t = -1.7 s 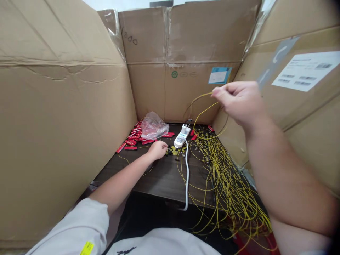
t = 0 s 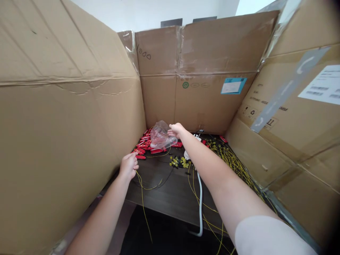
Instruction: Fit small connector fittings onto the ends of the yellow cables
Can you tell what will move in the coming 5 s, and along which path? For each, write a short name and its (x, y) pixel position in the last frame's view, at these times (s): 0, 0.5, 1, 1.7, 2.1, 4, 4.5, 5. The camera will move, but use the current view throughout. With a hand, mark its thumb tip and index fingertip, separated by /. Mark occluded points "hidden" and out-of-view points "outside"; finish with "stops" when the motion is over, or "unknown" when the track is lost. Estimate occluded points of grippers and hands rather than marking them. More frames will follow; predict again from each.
thin yellow cable: (137, 171) (135, 182) (134, 171) stops
left hand: (138, 152)/(137, 153) (143, 153)/(139, 147) (172, 157)/(174, 159) (166, 154)/(168, 156) (166, 155)/(168, 157) (166, 155)/(167, 158) (166, 155)/(167, 158) (171, 152)/(172, 154)
right hand: (169, 125)/(168, 127) (226, 127)/(224, 129) (212, 149)/(212, 148) (209, 146)/(210, 148) (215, 147)/(211, 141) unknown

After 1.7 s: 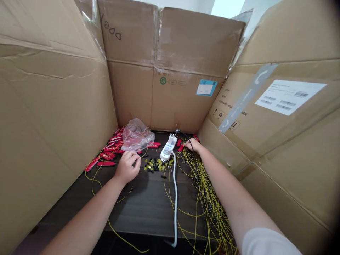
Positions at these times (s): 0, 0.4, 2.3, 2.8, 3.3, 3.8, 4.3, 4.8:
left hand: (140, 159)/(142, 161) (140, 159)/(142, 161) (140, 160)/(141, 163) (140, 160)/(141, 163) (145, 157)/(146, 158) (162, 161)/(160, 166) (164, 170)/(163, 175) (163, 165)/(161, 168)
right hand: (184, 145)/(185, 147) (189, 146)/(186, 140) unknown

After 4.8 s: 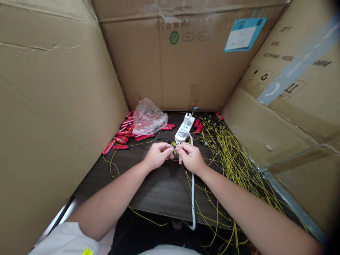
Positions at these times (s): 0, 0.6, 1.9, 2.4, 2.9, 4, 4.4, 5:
thin yellow cable: (188, 181) (188, 176) (187, 176) (189, 179) (189, 185) (218, 98) (239, 144) (172, 194)
left hand: (177, 149)/(175, 152) (173, 146)/(170, 151) (173, 145)/(171, 151) (177, 148)/(175, 149) (176, 146)/(175, 147) (155, 149)/(157, 151) (155, 147)/(156, 148) (169, 148)/(168, 151)
right hand: (176, 148)/(174, 150) (176, 147)/(172, 147) (175, 146)/(171, 143) (175, 148)/(174, 151) (177, 147)/(175, 150) outside outside (167, 151)/(175, 157)

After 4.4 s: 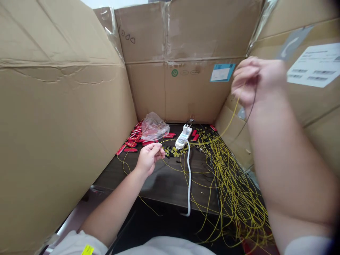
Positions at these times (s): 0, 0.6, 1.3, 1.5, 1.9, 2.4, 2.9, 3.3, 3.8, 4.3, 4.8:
thin yellow cable: (211, 140) (172, 173) (198, 119) (208, 110) (194, 123) (160, 149) (184, 121) (167, 130) (128, 124) (129, 135) (127, 141)
left hand: (162, 144)/(162, 146) (171, 143)/(170, 147) (165, 147)/(163, 152) (163, 150)/(162, 153) (167, 151)/(169, 153) (164, 132)/(168, 134) (190, 150)/(192, 136) (165, 135)/(171, 138) (117, 130)/(120, 123) (124, 134)/(125, 133) (130, 142)/(129, 140)
right hand: (247, 67)/(254, 65) (169, 145)/(175, 151) (229, 92)/(228, 103) (248, 86)/(243, 97) (203, 115)/(202, 122) (188, 117)/(183, 129) (195, 43)/(175, 71) (244, 26)/(212, 36) (188, 84)/(178, 96) (171, 107)/(169, 114) (190, 93)/(184, 101)

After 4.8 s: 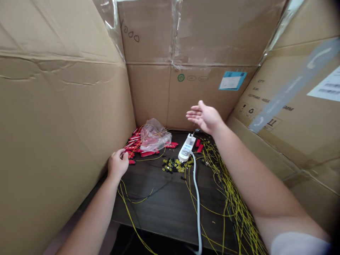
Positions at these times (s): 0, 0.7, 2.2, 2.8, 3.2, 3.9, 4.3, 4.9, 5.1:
thin yellow cable: (123, 152) (118, 170) stops
left hand: (127, 153)/(126, 150) (167, 157)/(169, 157) (166, 162)/(164, 168) stops
right hand: (199, 101)/(191, 110) (219, 143)/(217, 144) (206, 143)/(207, 143) (206, 140)/(208, 142) (206, 124)/(206, 127) (165, 140)/(167, 141) (171, 133)/(173, 134) (209, 138)/(208, 139) (205, 137)/(203, 136)

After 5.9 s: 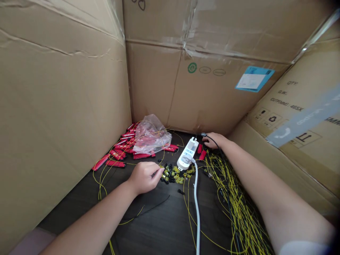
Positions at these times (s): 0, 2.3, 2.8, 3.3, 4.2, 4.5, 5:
left hand: (162, 170)/(159, 177) (158, 161)/(159, 165) (180, 187)/(182, 178) (176, 183)/(175, 180) (180, 185)/(182, 184) (182, 186)/(180, 190) (179, 183)/(174, 187)

